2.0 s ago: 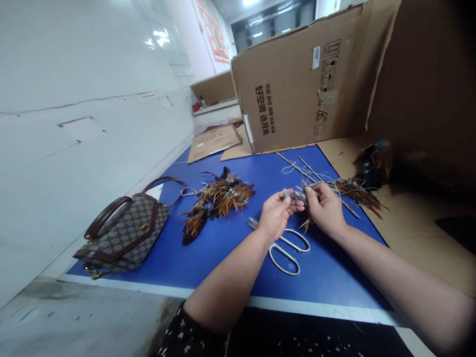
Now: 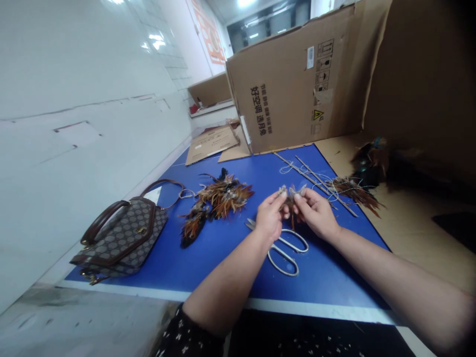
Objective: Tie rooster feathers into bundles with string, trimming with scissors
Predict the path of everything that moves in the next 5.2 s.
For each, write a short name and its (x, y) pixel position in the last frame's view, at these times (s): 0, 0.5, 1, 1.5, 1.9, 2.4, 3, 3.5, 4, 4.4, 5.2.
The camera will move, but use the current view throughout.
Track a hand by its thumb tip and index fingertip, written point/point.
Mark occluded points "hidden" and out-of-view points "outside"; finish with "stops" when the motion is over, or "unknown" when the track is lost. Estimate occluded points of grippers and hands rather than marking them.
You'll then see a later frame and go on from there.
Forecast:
brown feather bundle: (290, 205) (291, 203) (293, 212) (290, 211) (292, 213) (290, 214) (287, 212) (288, 216) (293, 219) (281, 200) (283, 214)
left hand: (290, 194)/(289, 194) (294, 197)/(293, 197) (296, 200)/(295, 201) (292, 196)/(292, 199) (297, 200)/(296, 206) (295, 199)/(295, 207) (288, 195)/(287, 192) (292, 197)/(294, 194) (295, 200)/(297, 207) (274, 186)/(279, 192) (289, 196)/(292, 202)
right hand: (294, 196)/(301, 205) (290, 201)/(296, 210) (290, 206)/(290, 216) (297, 199)/(291, 190) (298, 202)/(287, 189) (298, 203)/(286, 189) (290, 203)/(284, 190) (290, 202)/(288, 209) (294, 203)/(291, 210) (288, 206)/(288, 214) (297, 201)/(286, 190)

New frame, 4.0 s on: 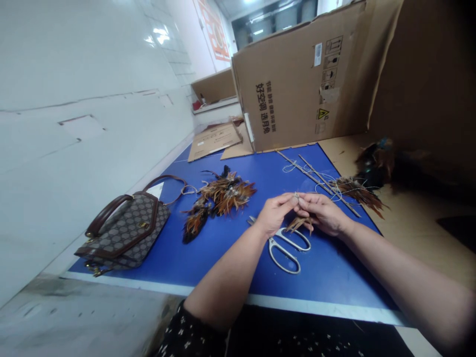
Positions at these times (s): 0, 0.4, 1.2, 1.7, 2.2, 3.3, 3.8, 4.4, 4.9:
brown feather bundle: (297, 217) (285, 198) (287, 213) (286, 214) (285, 217) hidden (285, 217) stops
left hand: (299, 199)/(301, 206) (278, 185)/(282, 190) (293, 195)/(296, 201) (293, 196)/(295, 204) (296, 197)/(294, 206) unknown
right hand: (298, 202)/(295, 209) (292, 204)/(291, 212) (301, 200)/(291, 189) (300, 201)/(290, 192) (298, 202)/(292, 195) (308, 188)/(309, 191) (295, 201)/(294, 203) (297, 202)/(290, 197) (296, 206)/(287, 193)

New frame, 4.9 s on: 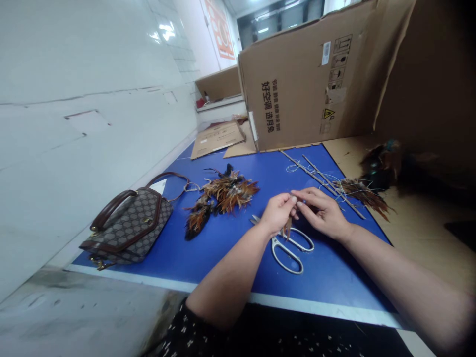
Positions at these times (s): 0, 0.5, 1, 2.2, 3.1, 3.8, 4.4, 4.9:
brown feather bundle: (289, 219) (291, 207) (297, 212) (291, 216) (295, 213) (291, 211) (293, 215) (282, 207)
left hand: (300, 196)/(297, 206) (295, 193)/(297, 194) (302, 200)/(308, 202) (300, 198)/(299, 207) (302, 198)/(307, 195) (298, 195)/(299, 198) (303, 200)/(301, 208) (287, 186)/(287, 192)
right hand: (301, 206)/(292, 193) (301, 201)/(294, 195) (303, 201)/(301, 208) (303, 201)/(292, 194) (300, 202)/(302, 213) (305, 200)/(299, 194) (303, 202)/(293, 195) (300, 205)/(296, 199)

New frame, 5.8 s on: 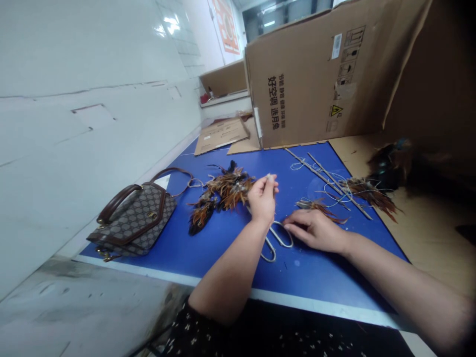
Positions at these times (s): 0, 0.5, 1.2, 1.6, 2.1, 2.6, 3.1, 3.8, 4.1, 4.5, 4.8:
brown feather bundle: (270, 188) (276, 185) (276, 185) (276, 186) (278, 186) (294, 210) (286, 207) (289, 209) (290, 213) stops
loose tuft of brown feathers: (314, 207) (310, 206) (320, 185) (306, 225) stops
thin white string: hidden hidden hidden hidden hidden (305, 196) (309, 191) (317, 202) (303, 196) hidden hidden
left hand: (274, 175)/(275, 177) (279, 177)/(280, 178) (280, 179)/(281, 178) (280, 179)/(282, 179) (282, 179)/(284, 180) (305, 193)/(306, 197) (298, 190)/(298, 194) (301, 194)/(301, 198) (304, 195)/(304, 200) (303, 195)/(301, 205) (304, 196)/(303, 204)
right hand: (289, 227)/(285, 229) (310, 210)/(314, 207) (324, 187)/(327, 193) (314, 198)/(314, 201) (314, 207)/(312, 210) (308, 202)/(308, 203) (322, 191)/(321, 189) (322, 191)/(316, 185) (307, 201)/(299, 197) (310, 204)/(296, 190) (311, 202)/(298, 189)

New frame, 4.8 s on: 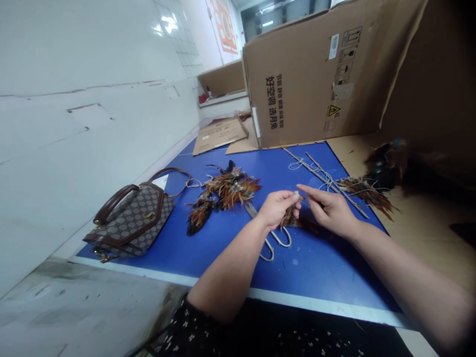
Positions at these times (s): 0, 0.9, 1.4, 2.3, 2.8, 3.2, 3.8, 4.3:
thin white string: hidden (305, 204) (301, 195) (304, 197) stops
left hand: (302, 195)/(301, 203) (306, 203)/(302, 210) (303, 195)/(300, 205) (300, 194)/(302, 198) (294, 188)/(295, 193) (302, 193)/(303, 198) (292, 187)/(292, 192) (300, 192)/(301, 196)
right hand: (309, 202)/(296, 189) (304, 197)/(304, 203) (304, 196)/(299, 189) (308, 199)/(311, 204) (311, 197)/(312, 200) (309, 199)/(309, 203) (316, 193)/(316, 197) (314, 194)/(314, 198)

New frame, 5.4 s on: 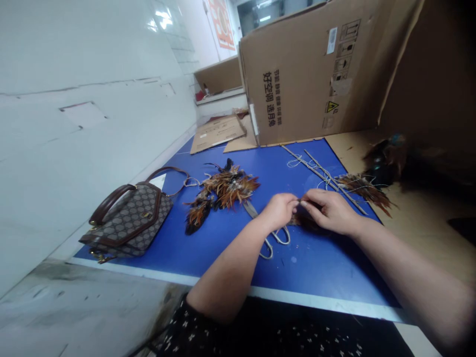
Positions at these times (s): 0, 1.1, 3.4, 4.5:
brown feather bundle: (295, 211) (295, 202) (299, 200) (301, 204)
left hand: (299, 202)/(297, 211) (297, 190)/(297, 195) (302, 188)/(302, 193) (302, 192)/(308, 194)
right hand: (303, 206)/(303, 209) (299, 202)/(303, 208) (302, 192)/(307, 197) (301, 193)/(309, 203)

